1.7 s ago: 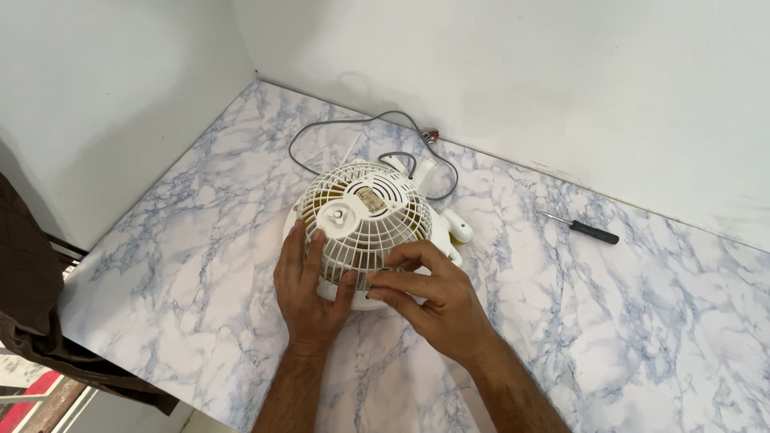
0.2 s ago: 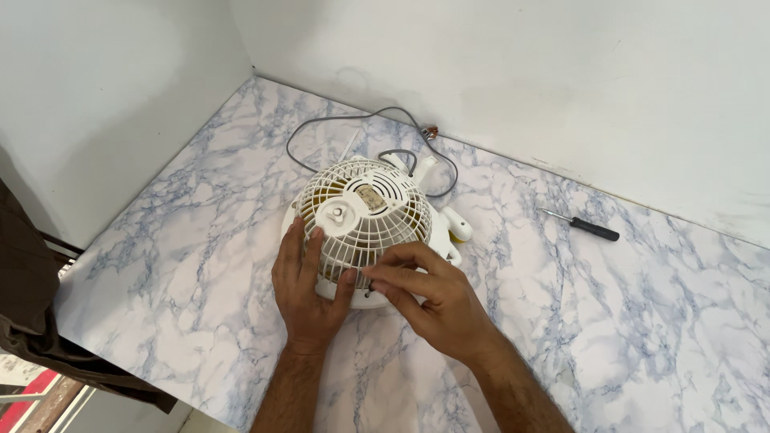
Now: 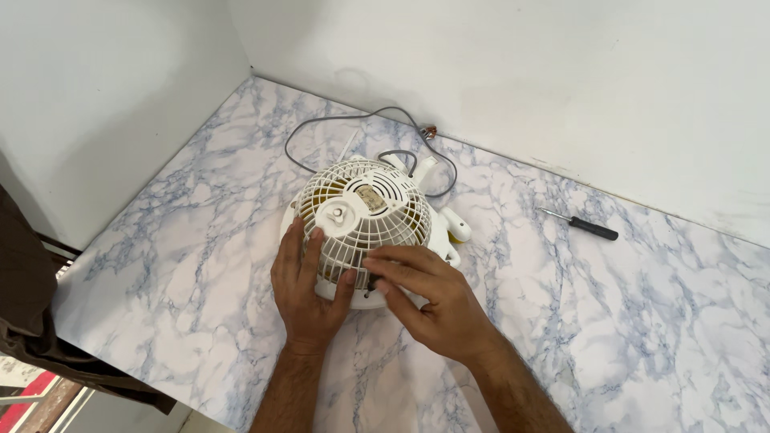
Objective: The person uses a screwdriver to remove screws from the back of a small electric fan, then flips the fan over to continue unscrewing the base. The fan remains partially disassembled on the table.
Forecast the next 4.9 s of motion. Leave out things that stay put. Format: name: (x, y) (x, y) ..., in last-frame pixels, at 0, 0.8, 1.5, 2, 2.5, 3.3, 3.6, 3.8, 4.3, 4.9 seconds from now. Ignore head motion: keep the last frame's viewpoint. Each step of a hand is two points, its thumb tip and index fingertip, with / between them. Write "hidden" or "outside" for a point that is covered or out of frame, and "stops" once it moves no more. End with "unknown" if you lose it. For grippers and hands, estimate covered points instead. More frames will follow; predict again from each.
left hand: (353, 267)/(316, 227) (353, 267)/(316, 227) (354, 267)/(316, 228) (353, 267)/(317, 227) (349, 271)/(331, 241) (385, 302)/(384, 280) (378, 301)/(371, 272) (365, 298)/(365, 270) (283, 228)/(286, 203) (327, 263)/(302, 220)
right hand: (379, 293)/(366, 268) (377, 298)/(366, 270) (378, 288)/(367, 269) (375, 293)/(377, 281) (391, 283)/(374, 254) (376, 283)/(406, 282) (370, 292)/(382, 279) (405, 283)/(380, 273) (368, 284)/(353, 260) (364, 291)/(369, 257)

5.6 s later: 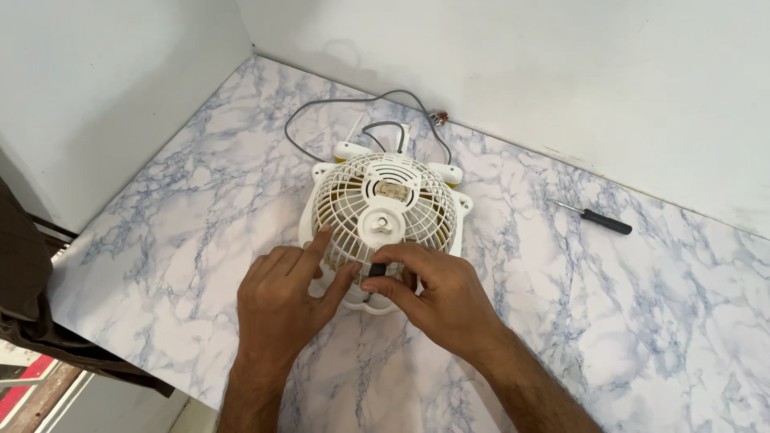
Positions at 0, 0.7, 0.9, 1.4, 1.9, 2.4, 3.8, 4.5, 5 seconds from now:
black-handled screwdriver: (377, 271) (374, 277) (380, 294) (391, 312) (390, 313) (388, 315) (386, 312) hidden hidden
left hand: (352, 266)/(328, 230) (363, 273)/(329, 232) (367, 285)/(330, 246) (366, 297)/(340, 241) (371, 299)/(344, 245) (372, 296)/(345, 244) stops
right hand: (370, 288)/(375, 260) (367, 295)/(372, 266) (369, 315)/(383, 287) (386, 333)/(399, 311) (383, 332)/(391, 310) (393, 326)/(387, 312) (394, 316)/(379, 302) (387, 331)/(379, 312) (394, 335)/(379, 312)

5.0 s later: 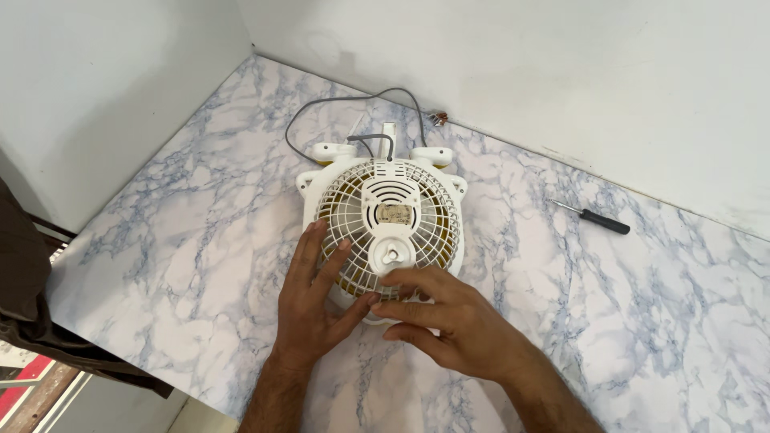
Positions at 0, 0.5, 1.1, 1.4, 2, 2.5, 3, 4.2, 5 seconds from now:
right hand: (395, 337)/(380, 313) (393, 334)/(377, 310) (392, 329)/(383, 313) (404, 321)/(381, 303) (395, 333)/(389, 312) (401, 333)/(383, 310) (396, 333)/(388, 314) (402, 327)/(389, 310) (410, 321)/(387, 300)

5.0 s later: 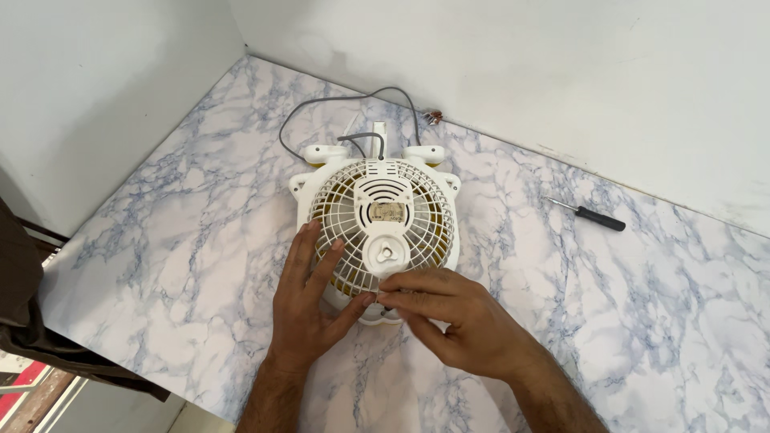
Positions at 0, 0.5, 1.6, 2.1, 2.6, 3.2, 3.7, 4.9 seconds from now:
left hand: (373, 293)/(340, 239) (372, 293)/(339, 238) (351, 274)/(316, 223) (331, 267)/(322, 228) (319, 259)/(319, 227) (325, 254)/(326, 224) (310, 250)/(314, 222) (401, 283)/(392, 241)
right hand: (405, 319)/(382, 299) (408, 310)/(384, 289) (494, 230)/(475, 211) (472, 211)/(469, 191) (460, 199)/(456, 188) (459, 212)/(461, 211) (469, 248)/(464, 246) (452, 283)/(455, 279)

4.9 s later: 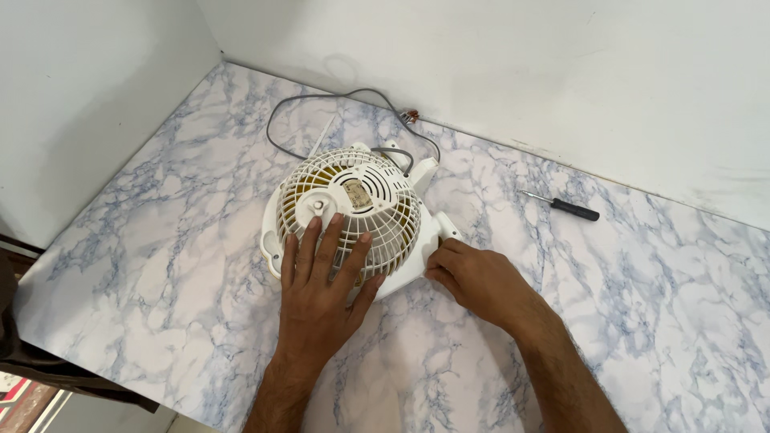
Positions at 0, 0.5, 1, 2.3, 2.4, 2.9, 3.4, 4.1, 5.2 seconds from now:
black-handled screwdriver: hidden hidden (492, 246) (450, 193) (448, 194) (442, 195) (446, 196) (475, 225) (464, 240)
left hand: (379, 277)/(367, 235) (376, 278)/(363, 237) (367, 281)/(357, 240) (362, 282)/(354, 241) (362, 282)/(354, 240) (362, 283)/(354, 240) (362, 282)/(354, 240) (362, 283)/(354, 240) (356, 281)/(348, 239)
right hand: (430, 276)/(434, 272) (469, 259)/(464, 257) (483, 256)/(486, 239) (443, 199)/(448, 176) (444, 208)/(447, 176) (448, 204)/(443, 179) (446, 202)/(446, 180) (478, 223)/(476, 206) (449, 248)/(477, 247)

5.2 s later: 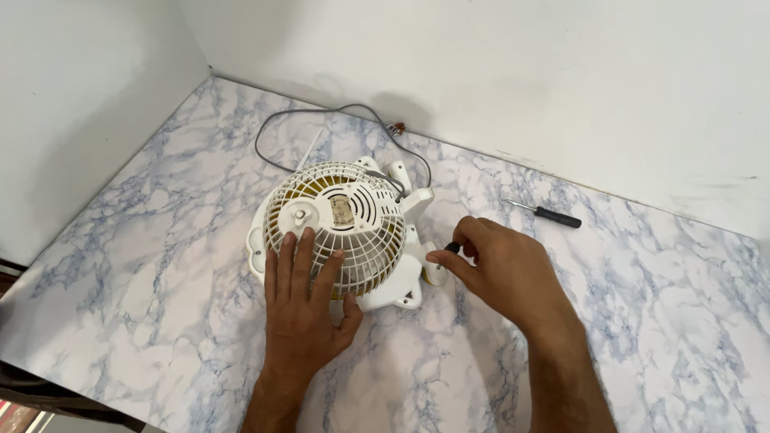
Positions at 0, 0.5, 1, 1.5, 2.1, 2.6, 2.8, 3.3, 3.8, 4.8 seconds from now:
black-handled screwdriver: (450, 251) (444, 248) (449, 246) (452, 244) (411, 272) (350, 288) (339, 287) (334, 285) (327, 298) (322, 303)
left hand: (345, 295)/(335, 253) (344, 294)/(352, 249) (345, 294)/(352, 249) (345, 293)/(354, 249) (320, 294)/(343, 251) (308, 283)/(330, 250) (311, 277)/(311, 242) (311, 279)/(286, 234) (312, 293)/(290, 254) (314, 295)/(291, 258)
right hand: (435, 260)/(463, 257) (447, 251)/(436, 237) (450, 252)/(431, 225) (455, 242)/(438, 219) (408, 283)/(396, 261) (355, 297)/(346, 275) (344, 300)/(337, 275) (340, 298)/(335, 270) (330, 312)/(329, 286) (327, 317)/(305, 286)

